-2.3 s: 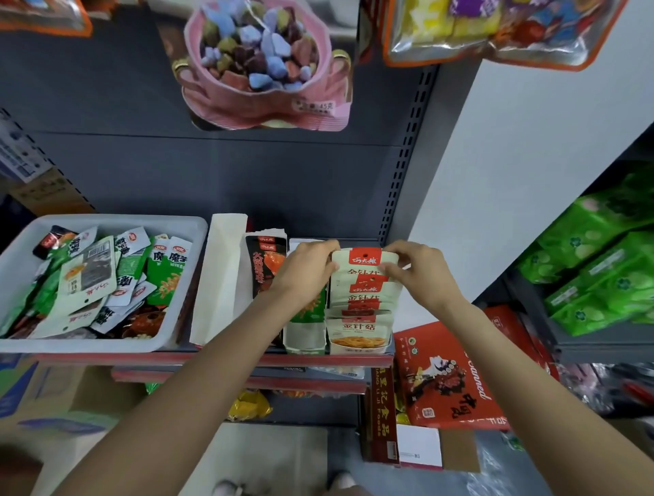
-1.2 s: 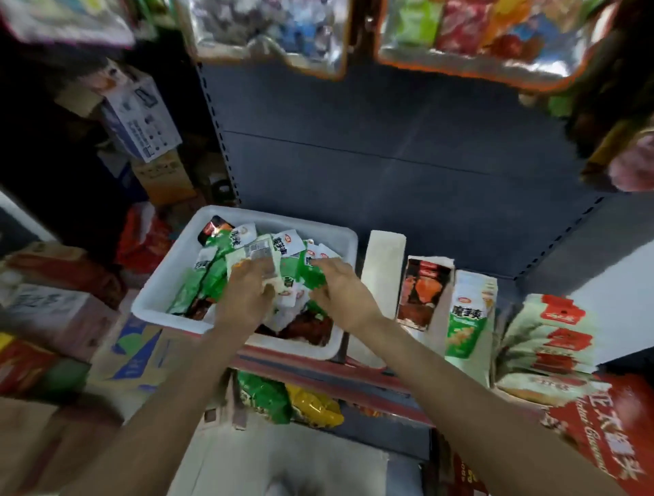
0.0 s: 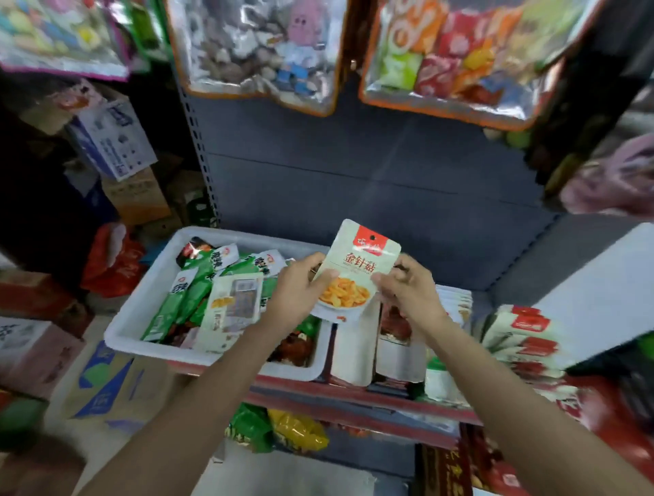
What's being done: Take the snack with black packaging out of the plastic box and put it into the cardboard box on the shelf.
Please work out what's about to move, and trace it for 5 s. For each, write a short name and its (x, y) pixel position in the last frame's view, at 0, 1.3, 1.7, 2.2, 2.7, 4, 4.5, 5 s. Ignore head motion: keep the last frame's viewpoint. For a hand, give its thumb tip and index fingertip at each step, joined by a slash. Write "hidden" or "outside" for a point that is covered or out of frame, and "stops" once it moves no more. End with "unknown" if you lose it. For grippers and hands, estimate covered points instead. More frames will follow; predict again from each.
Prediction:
cream enoki mushroom packet: (355, 269) (541, 323) (530, 338) (530, 338) (530, 338) (530, 338) (530, 338) hidden
cream enoki mushroom packet: (230, 310) (230, 310) (230, 310) (230, 310) (227, 303) (531, 317) (543, 328) (524, 318)
left hand: (338, 266)/(335, 268) (530, 305)/(533, 301) (497, 297)/(498, 291) (244, 298)/(249, 296) (212, 306)/(218, 303) (497, 321)/(492, 316) (513, 315)/(512, 308) (489, 310)/(487, 295)
right hand: (373, 275)/(377, 264) (563, 311)/(563, 314) (523, 298)/(512, 289) (300, 306)/(292, 278) (253, 320)/(240, 309) (554, 312)/(547, 306) (560, 322)/(557, 320) (517, 308)/(509, 296)

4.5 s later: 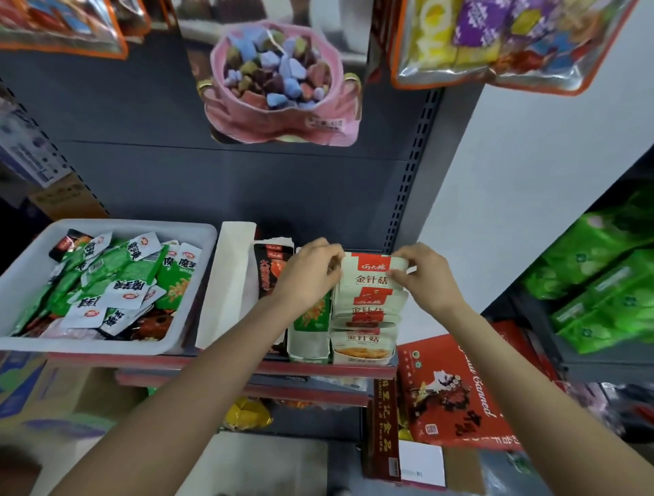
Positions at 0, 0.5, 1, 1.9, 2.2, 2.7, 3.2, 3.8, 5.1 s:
cream enoki mushroom packet: (369, 275) (348, 269) stops
green konjac snack packet: hidden hidden (117, 270) (153, 269) (253, 252) (306, 268) (312, 287) (303, 311) (303, 311)
left hand: (343, 266)/(344, 260) (314, 264)/(314, 249) (100, 300)/(98, 271) (130, 276)/(135, 266) (234, 273)/(234, 266) (288, 279)/(288, 254) (293, 274)/(292, 251) (240, 254)/(246, 248) (86, 242)/(85, 236)
right hand: (389, 267)/(386, 266) (336, 258)/(332, 248) (142, 289)/(150, 252) (175, 247)/(168, 250) (262, 237)/(263, 234) (318, 242)/(306, 226) (320, 256)/(317, 251) (272, 244)/(264, 240) (120, 258)/(115, 267)

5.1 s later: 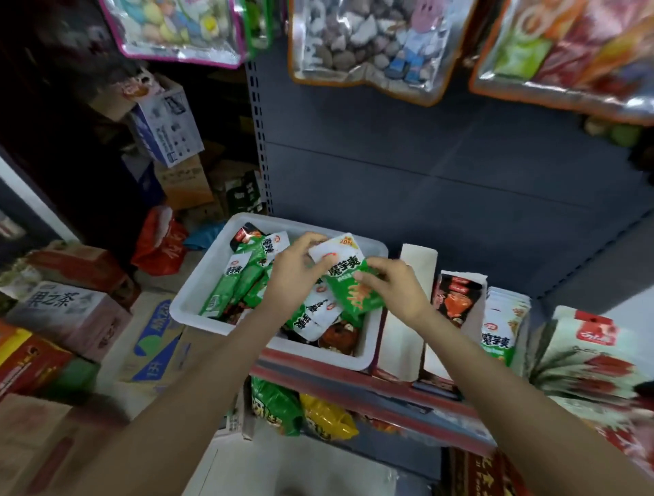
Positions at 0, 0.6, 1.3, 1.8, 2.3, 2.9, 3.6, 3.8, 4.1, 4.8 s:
green konjac snack packet: (348, 274) (529, 316) (521, 321) hidden hidden hidden hidden hidden hidden hidden
green konjac snack packet: hidden (319, 267) (319, 267) (319, 267) (312, 270) (437, 284) (508, 339) (501, 357) stops
left hand: (336, 253)/(332, 247) (514, 296)/(509, 279) (489, 291)/(490, 283) (319, 288)/(309, 265) (274, 283)/(290, 265) (404, 287)/(405, 296) (492, 323)/(488, 295) (491, 308)/(491, 291) (449, 288)/(454, 280) (306, 314)/(298, 270)
right hand: (353, 273)/(359, 283) (537, 293)/(538, 285) (526, 294)/(515, 290) (357, 297)/(355, 267) (334, 278)/(340, 260) (460, 264)/(459, 261) (520, 310)/(508, 297) (521, 311)/(509, 303) (480, 292)/(471, 281) (324, 309)/(314, 267)

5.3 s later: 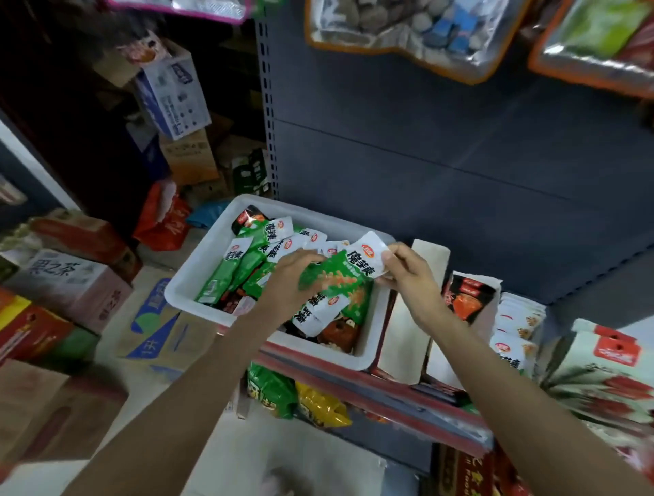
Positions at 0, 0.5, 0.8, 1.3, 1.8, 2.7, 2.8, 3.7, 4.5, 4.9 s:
green konjac snack packet: (344, 270) (493, 308) (533, 345) (514, 365) (508, 371) (508, 371) (508, 371) (508, 371) hidden hidden
green konjac snack packet: (319, 313) (319, 313) (319, 313) (319, 313) (319, 313) (314, 299) (326, 297) (523, 335) (520, 380) (514, 376)
left hand: (329, 284)/(326, 256) (462, 319)/(461, 313) (494, 333)/(496, 309) (498, 338)/(507, 299) (403, 296)/(404, 287) (280, 299)/(310, 281) (303, 301)/(319, 280) (505, 345)/(491, 331) (498, 343)/(502, 308) (420, 301)/(424, 290)
right hand: (383, 252)/(376, 264) (514, 289)/(521, 276) (554, 325)/(554, 313) (527, 336)/(521, 315) (438, 302)/(432, 284) (342, 297)/(337, 301) (351, 298)/(351, 302) (543, 307)/(544, 296) (531, 341)/(513, 327) (446, 310)/(441, 294)

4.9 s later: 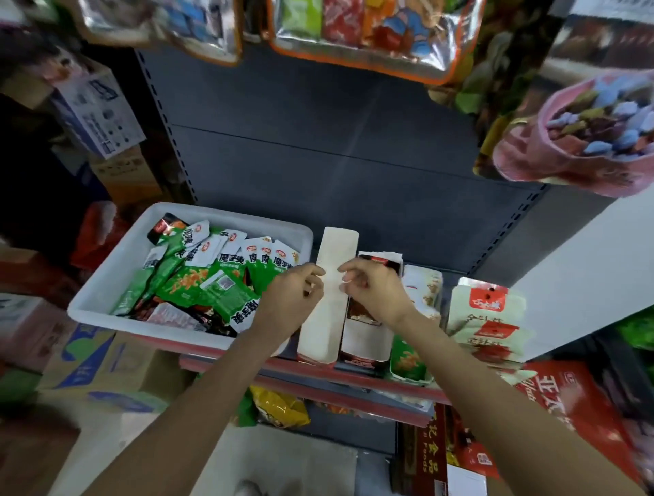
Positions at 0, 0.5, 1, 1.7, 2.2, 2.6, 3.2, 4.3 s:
green konjac snack packet: (231, 299) (230, 298) (286, 274) (421, 310) (413, 341) stops
green konjac snack packet: hidden hidden hidden hidden hidden hidden (251, 264) (439, 262)
left hand: (316, 282)/(322, 271) (209, 313)/(225, 276) (267, 284)/(265, 272) (394, 316)/(396, 289) (395, 308)/(402, 287) (336, 278)/(340, 269) (225, 277)/(227, 268) (396, 280)/(399, 268)
right hand: (342, 286)/(338, 272) (254, 310)/(232, 295) (301, 257)/(298, 250) (443, 284)/(439, 269) (434, 304)/(421, 298) (378, 288)/(370, 279) (248, 285)/(259, 275) (459, 246)/(467, 225)

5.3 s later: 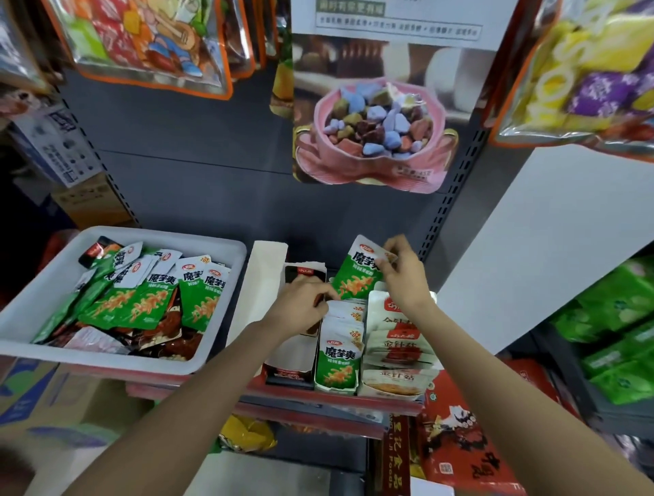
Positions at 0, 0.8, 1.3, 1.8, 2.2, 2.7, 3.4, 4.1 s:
green konjac snack packet: (192, 288) (192, 288) (192, 288) (189, 281) (196, 295) (247, 279) (365, 258) (351, 259)
left hand: (325, 301)/(339, 295) (253, 292)/(261, 281) (158, 300)/(159, 284) (156, 287)/(165, 287) (171, 287)/(174, 290) (222, 268)/(219, 270) (315, 287)/(334, 275) (306, 307)/(332, 304)
right hand: (380, 255)/(384, 253) (314, 281)/(304, 278) (176, 303)/(190, 299) (184, 307)/(188, 279) (195, 302)/(194, 289) (247, 259)/(248, 254) (376, 249)/(375, 239) (362, 255)/(360, 250)

